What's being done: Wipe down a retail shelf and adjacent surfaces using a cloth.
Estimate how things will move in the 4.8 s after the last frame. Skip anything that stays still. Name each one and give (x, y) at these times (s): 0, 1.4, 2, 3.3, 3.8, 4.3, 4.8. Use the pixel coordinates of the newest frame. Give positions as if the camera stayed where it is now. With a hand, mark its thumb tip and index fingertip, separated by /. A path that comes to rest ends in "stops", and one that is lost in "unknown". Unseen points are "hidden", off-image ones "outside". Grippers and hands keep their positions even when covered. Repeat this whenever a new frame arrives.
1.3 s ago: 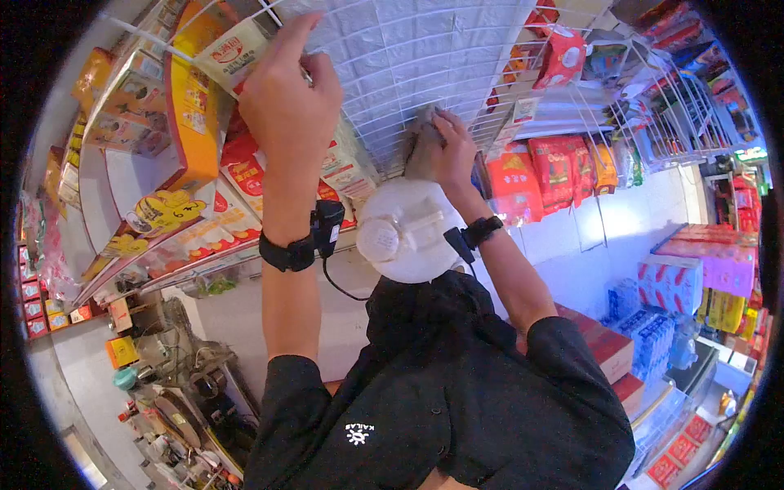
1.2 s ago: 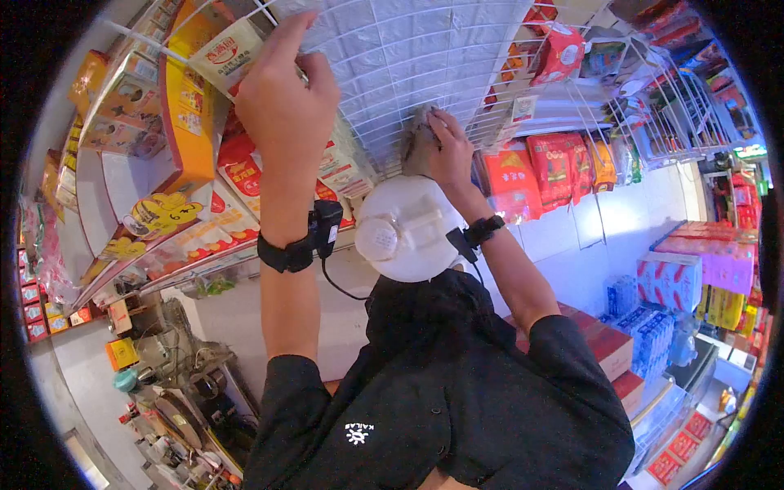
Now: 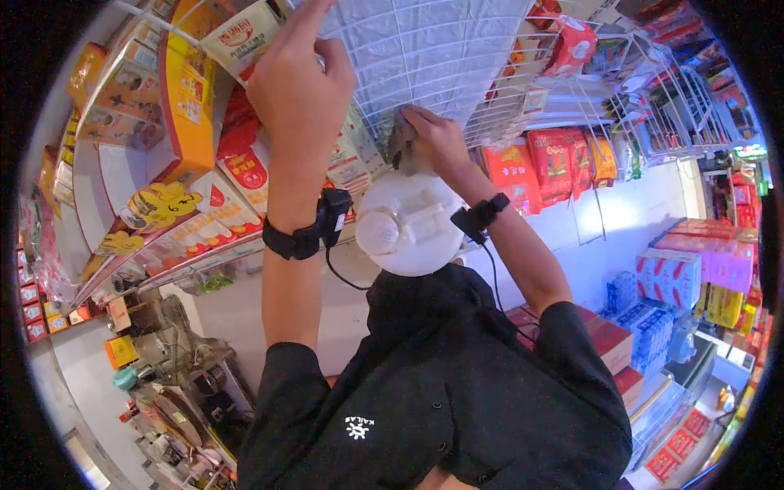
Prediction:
gray cleaning cloth: (403, 140) (608, 251) (579, 258) (583, 229) (546, 239) (553, 207) (584, 42)
left hand: (327, 34)/outside (579, 253)/(577, 219) (561, 259)/(561, 241) (570, 232)/(570, 216) (540, 249)/(553, 239) (496, 248)/(489, 232) unknown
right hand: (416, 129)/(403, 109) (600, 244)/(607, 229) (594, 259)/(588, 238) (593, 230)/(577, 235) (560, 216)/(551, 215) (581, 177)/(583, 189) (617, 2)/(628, 9)

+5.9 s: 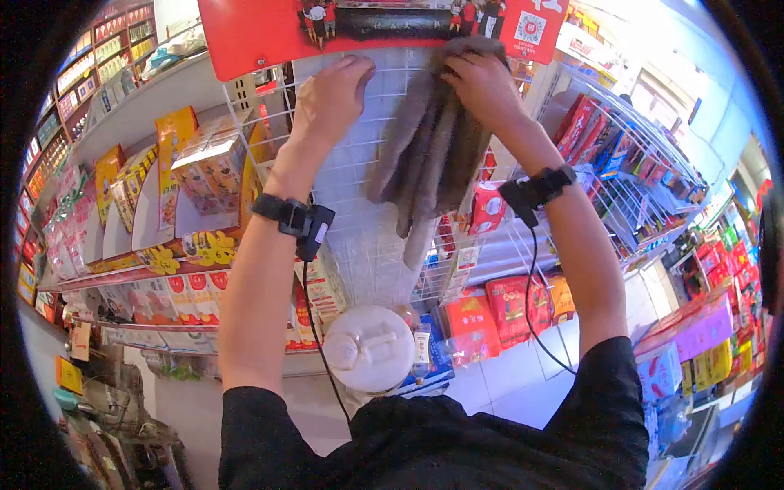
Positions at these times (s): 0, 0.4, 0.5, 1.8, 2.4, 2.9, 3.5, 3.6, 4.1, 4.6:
gray cleaning cloth: (435, 145) (423, 139) (419, 139) (468, 150) (467, 145) (466, 153) (423, 159) (423, 156) stops
left hand: (365, 69)/(371, 64) (366, 71)/(371, 63) (366, 72)/(369, 65) (368, 69)/(367, 64) (371, 68)/(371, 65) (370, 69)/(370, 64) (375, 77)/(376, 63) (374, 84)/(376, 67) (379, 97)/(375, 91) (376, 98)/(376, 92)
right hand: (445, 72)/(446, 61) (421, 72)/(423, 63) (429, 75)/(430, 67) (496, 81)/(483, 61) (502, 86)/(487, 67) (494, 107)/(484, 91) (427, 98)/(416, 86) (428, 97)/(419, 90) (429, 99)/(421, 92) (437, 103)/(425, 91)

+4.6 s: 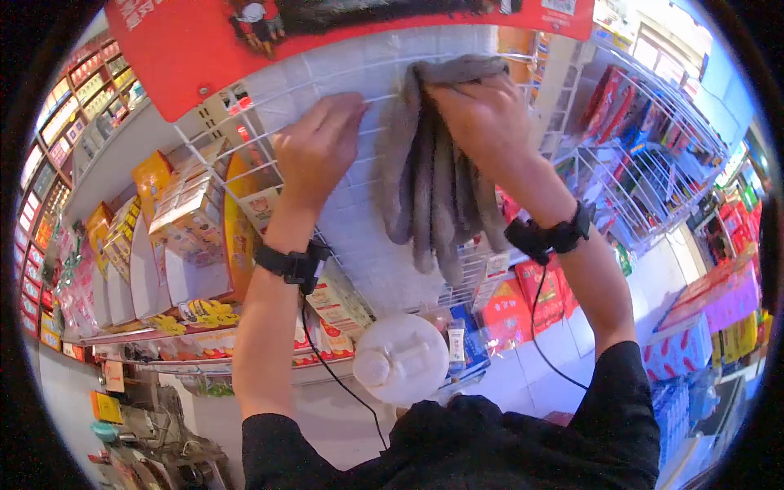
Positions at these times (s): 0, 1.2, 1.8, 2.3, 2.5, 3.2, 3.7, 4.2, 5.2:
gray cleaning cloth: (435, 165) (490, 164) (484, 182) (501, 183) (488, 183) (471, 190) (488, 193) (486, 208) (436, 206)
right hand: (445, 100)/(427, 85) (510, 93)/(505, 79) (501, 119)/(495, 105) (527, 122)/(518, 106) (507, 137)/(501, 123) (503, 135)/(501, 122) (504, 144)/(502, 129) (520, 150)/(519, 137) (434, 183)/(428, 165)

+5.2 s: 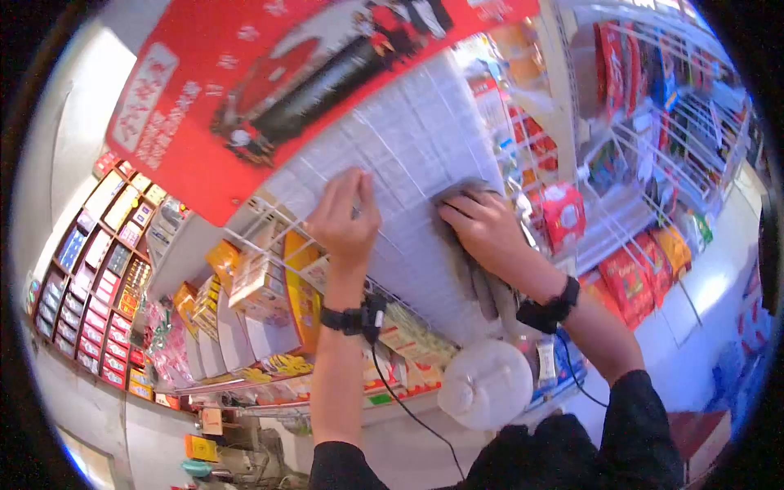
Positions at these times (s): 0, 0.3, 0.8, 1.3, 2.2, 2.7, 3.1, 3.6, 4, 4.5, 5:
gray cleaning cloth: (463, 245) (493, 251) (470, 252) (492, 255) (509, 238) (513, 252) (478, 265) (508, 248) (526, 261) (488, 269) (517, 261)
right hand: (456, 223)/(445, 208) (498, 219)/(497, 211) (468, 235)/(460, 221) (492, 232)/(486, 216) (514, 207)/(505, 195) (522, 223)/(516, 216) (480, 249)/(471, 236) (516, 222)/(508, 210) (533, 225)/(527, 211) (494, 255)/(484, 242) (524, 239)/(517, 228)

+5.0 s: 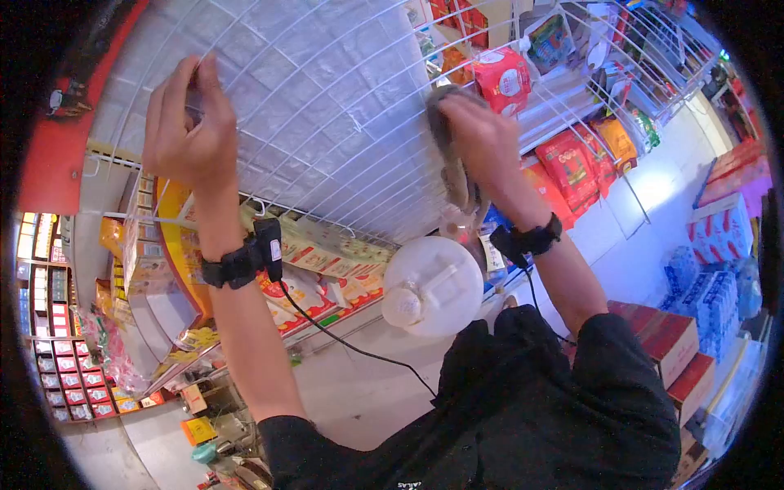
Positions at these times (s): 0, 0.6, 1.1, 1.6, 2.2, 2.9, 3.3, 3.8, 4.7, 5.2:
gray cleaning cloth: (448, 141) (466, 141) (426, 141) (411, 142) (415, 147) (453, 190) (457, 176) (467, 187) (471, 186) (446, 194)
left hand: (211, 54)/(198, 56) (206, 62)/(199, 58) (223, 57)/(198, 71) (229, 65)/(194, 73) (226, 63)/(200, 90) (379, 183)/(358, 177) (382, 179)/(360, 183) stops
right hand: (456, 113)/(445, 99) (472, 96)/(463, 82) (438, 140)/(427, 129) (414, 143)/(403, 134) (417, 155)/(408, 142) (460, 146)/(449, 134) (456, 145)/(445, 134) (474, 141)/(464, 130) (483, 154)/(474, 141) (456, 173)/(450, 168)

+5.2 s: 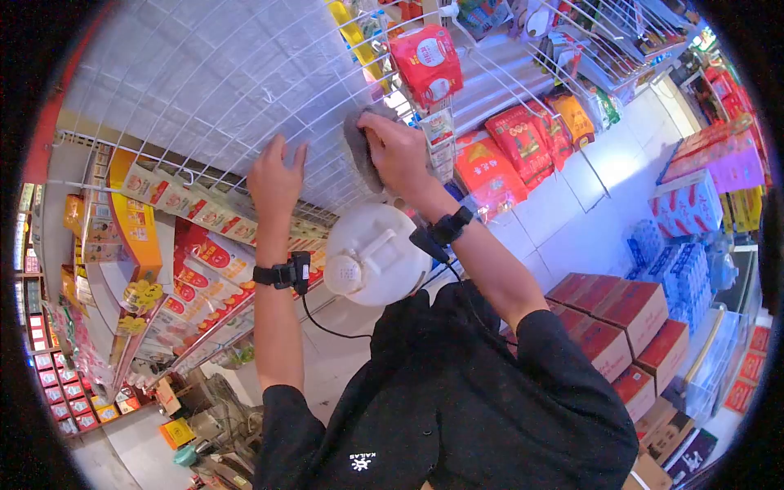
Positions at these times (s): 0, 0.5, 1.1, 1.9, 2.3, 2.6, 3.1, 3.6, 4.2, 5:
gray cleaning cloth: (363, 145) (342, 129) (408, 154) (370, 131) (350, 146) (365, 147) (392, 124) (384, 141) (379, 152) (392, 154)
right hand: (371, 124)/(365, 119) (331, 144)/(322, 130) (421, 130)/(422, 117) (371, 135)/(368, 125) (357, 144)/(347, 131) (371, 141)/(360, 129) (393, 128)/(387, 120) (380, 146)/(376, 138) (376, 152)/(369, 142) (360, 163)/(355, 157)

